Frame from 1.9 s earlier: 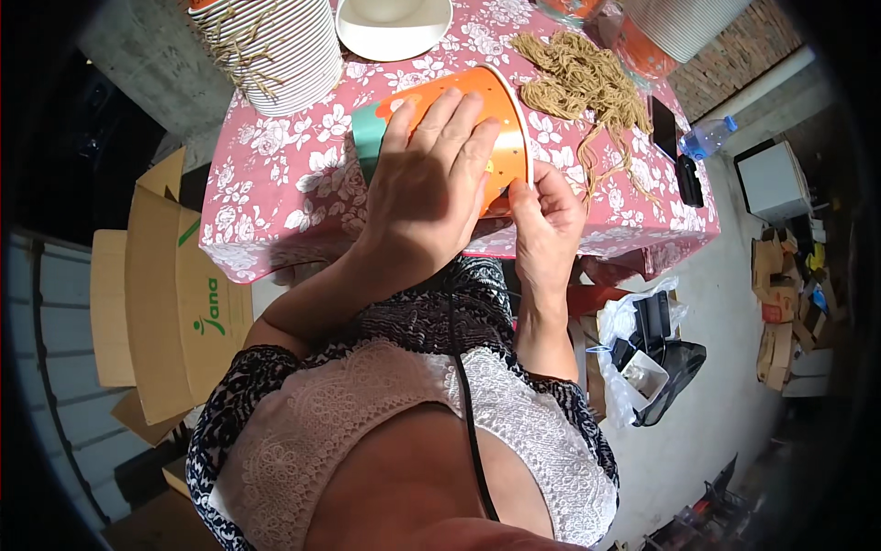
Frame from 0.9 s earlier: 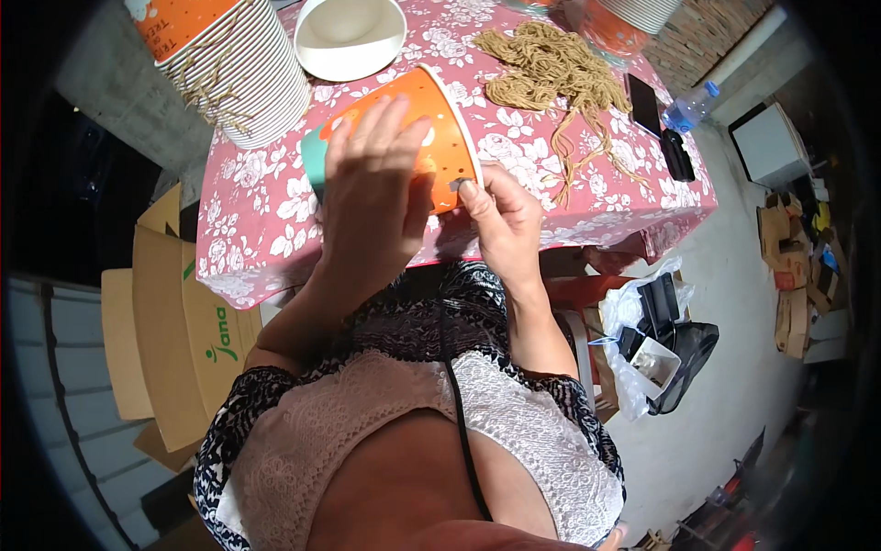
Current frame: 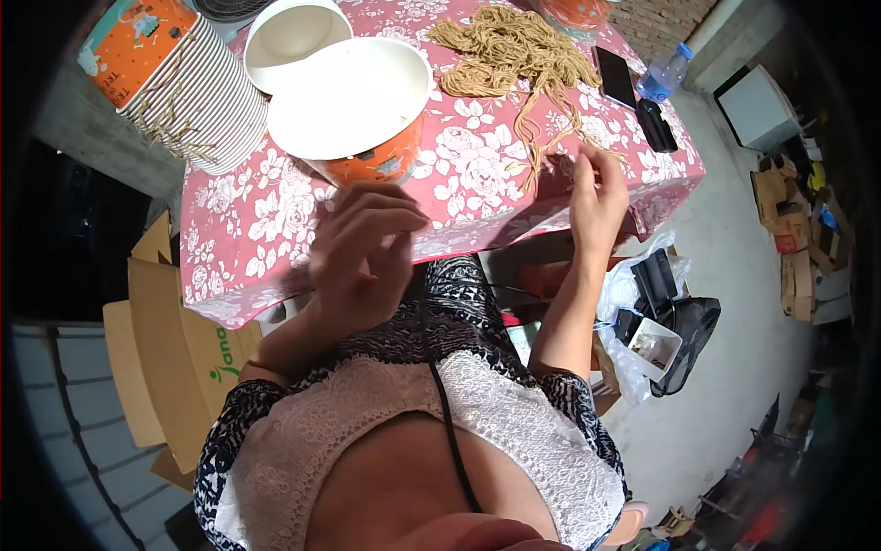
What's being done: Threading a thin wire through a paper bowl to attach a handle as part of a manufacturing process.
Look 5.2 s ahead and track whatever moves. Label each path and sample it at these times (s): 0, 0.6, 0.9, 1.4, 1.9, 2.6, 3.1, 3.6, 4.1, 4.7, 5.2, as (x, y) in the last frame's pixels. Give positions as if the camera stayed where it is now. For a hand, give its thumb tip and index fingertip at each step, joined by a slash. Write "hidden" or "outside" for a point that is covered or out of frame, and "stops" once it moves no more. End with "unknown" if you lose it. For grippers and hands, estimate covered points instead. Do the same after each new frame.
left hand: (407, 233)/(421, 226) (475, 507)/outside (475, 530)/outside (469, 517)/outside (446, 523)/outside (425, 523)/outside (495, 293)/(562, 258) (470, 210)/(468, 223) (495, 257)/(484, 319) (449, 509)/outside (433, 532)/outside
right hand: (581, 156)/(583, 149) (574, 179)/(572, 175) (574, 179)/(573, 175) (570, 177)/(569, 174) (567, 178)/(567, 174) (566, 177)/(566, 173) (561, 182)/(559, 179) (562, 182)/(561, 178) (602, 193)/(596, 187) (586, 188)/(578, 185) (586, 189)/(579, 183)

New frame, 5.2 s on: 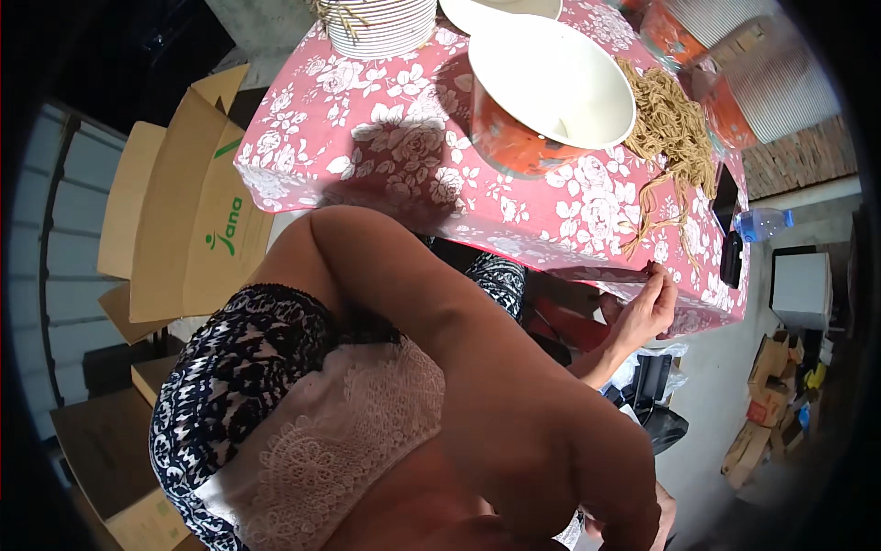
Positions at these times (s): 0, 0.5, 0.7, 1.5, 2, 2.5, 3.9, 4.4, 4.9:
left hand: (562, 540)/outside (554, 542)/outside outside outside outside (623, 426)/(661, 440) (562, 251)/(551, 262) (558, 259)/(566, 261) (566, 243)/(557, 263)
right hand: (659, 275)/(655, 266) (660, 274)/(655, 265) (659, 276)/(654, 268) (661, 274)/(654, 264) (659, 274)/(653, 263) (653, 272)/(647, 263) (627, 260)/(641, 261) (638, 261)/(639, 265) (557, 260)/(566, 266)

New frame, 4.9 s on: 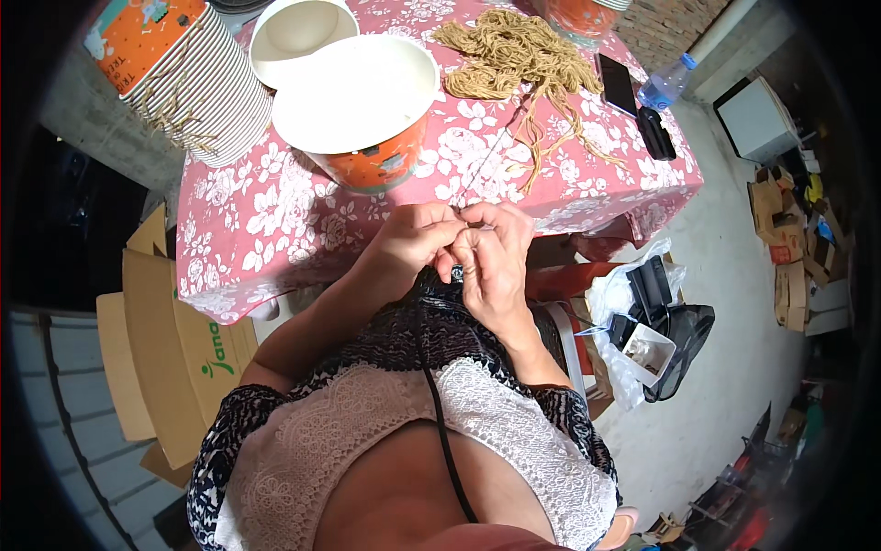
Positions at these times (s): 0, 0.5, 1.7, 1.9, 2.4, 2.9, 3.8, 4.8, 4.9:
orange paper bowl with white interior: (359, 110) (359, 110) (359, 110) (363, 116) (367, 129) (365, 129) (374, 124) stops
thin tan twine strand: (485, 164) (472, 229) (467, 179) (476, 173) (464, 206) (454, 203) (417, 188) (425, 177) (428, 160)
left hand: (458, 222)/(462, 243) (390, 277)/(387, 290) (321, 157)/(308, 138) (342, 160)/(339, 150) (333, 153)/(344, 128) (317, 151)/(329, 135) (367, 130)/(355, 145) (410, 145)/(415, 146) (410, 155)/(417, 155)
right hand: (457, 241)/(467, 242) (415, 275)/(414, 268) (401, 212)/(403, 206) (419, 202)/(421, 202) (424, 191)/(433, 206) (418, 184)/(430, 201) (419, 207)/(418, 209) (440, 184)/(442, 179) (441, 168)/(445, 162)

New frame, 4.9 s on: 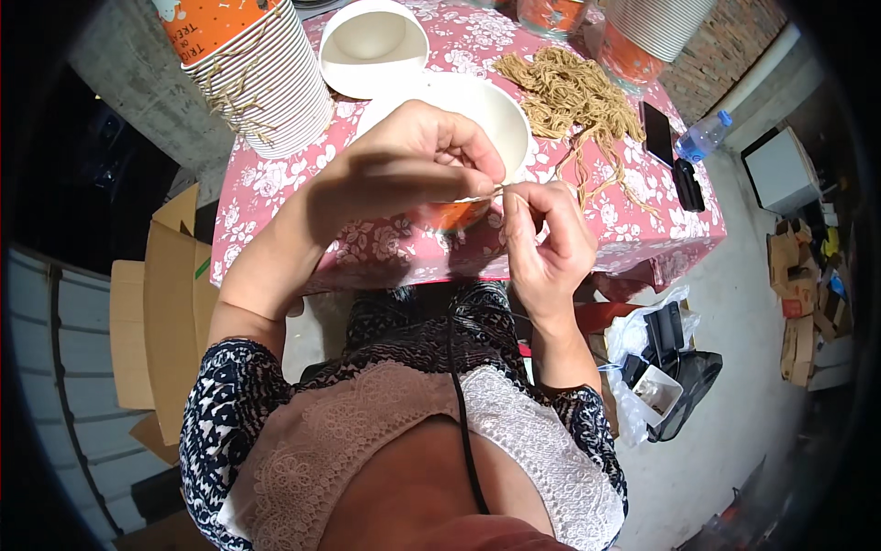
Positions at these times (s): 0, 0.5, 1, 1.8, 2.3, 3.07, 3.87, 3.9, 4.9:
thin tan twine strand: (498, 191) (518, 177) (512, 185) (503, 198) (498, 198) (489, 201) (486, 193) (486, 194) (493, 180)
left hand: (488, 185)/(488, 185) (498, 174)/(494, 178) (503, 172)/(502, 175) (508, 179)/(506, 182) (467, 144)/(468, 142) (471, 213)/(496, 214) (469, 223)/(466, 218) (468, 223)/(466, 217) (487, 165)/(482, 165)
right hand: (507, 200)/(512, 196) (539, 178)/(540, 168) (515, 192)/(524, 186) (504, 209)/(509, 199) (486, 214)/(487, 207) (484, 227)/(486, 211) (488, 198)/(486, 199) (488, 199)/(487, 201) (500, 191)/(506, 187)

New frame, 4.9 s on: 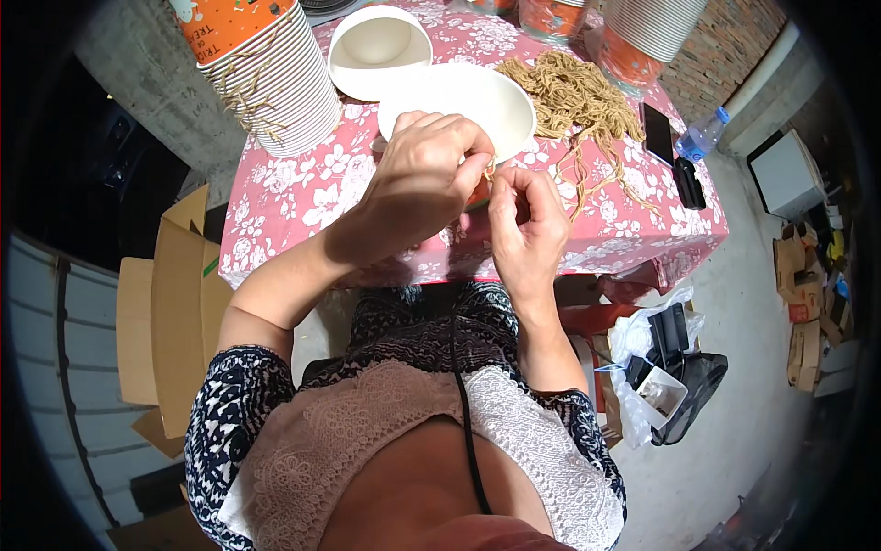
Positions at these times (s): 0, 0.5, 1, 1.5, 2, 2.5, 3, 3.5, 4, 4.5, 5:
left hand: (483, 157)/(479, 158) (478, 160)/(478, 157) (494, 166)/(495, 166) (487, 166)/(491, 166) (482, 168)/(489, 169) (480, 173)/(484, 172) (482, 163)/(483, 168) (486, 165)/(482, 172) (488, 161)/(482, 167) (489, 162)/(482, 169) (478, 174)/(486, 167)

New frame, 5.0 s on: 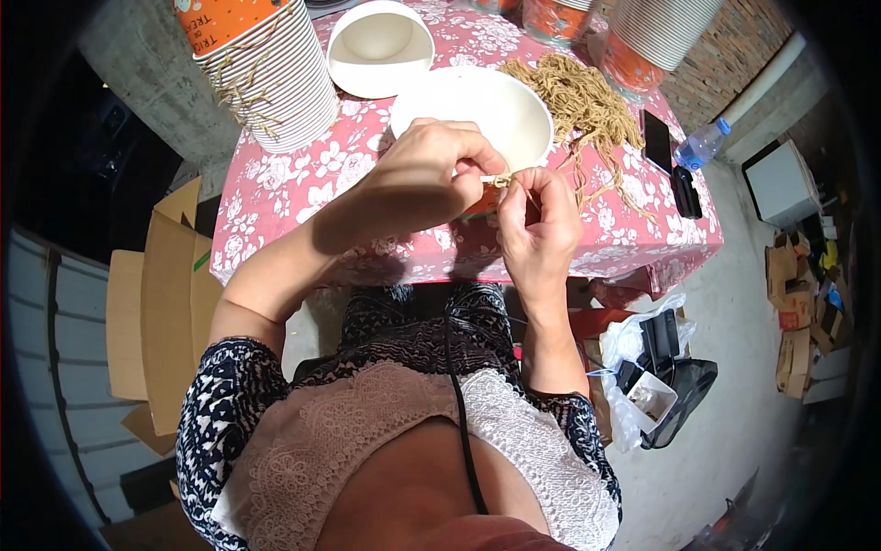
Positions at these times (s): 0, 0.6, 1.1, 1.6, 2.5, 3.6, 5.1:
left hand: (478, 179)/(487, 172) (489, 181)/(483, 178) (489, 184)/(488, 177) (490, 182)/(493, 172) (500, 179)/(501, 168) (500, 177)/(498, 174) (495, 173)/(494, 173)
right hand: (512, 188)/(521, 184) (529, 196)/(536, 189) (518, 189)/(523, 182) (517, 187)/(525, 174) stops

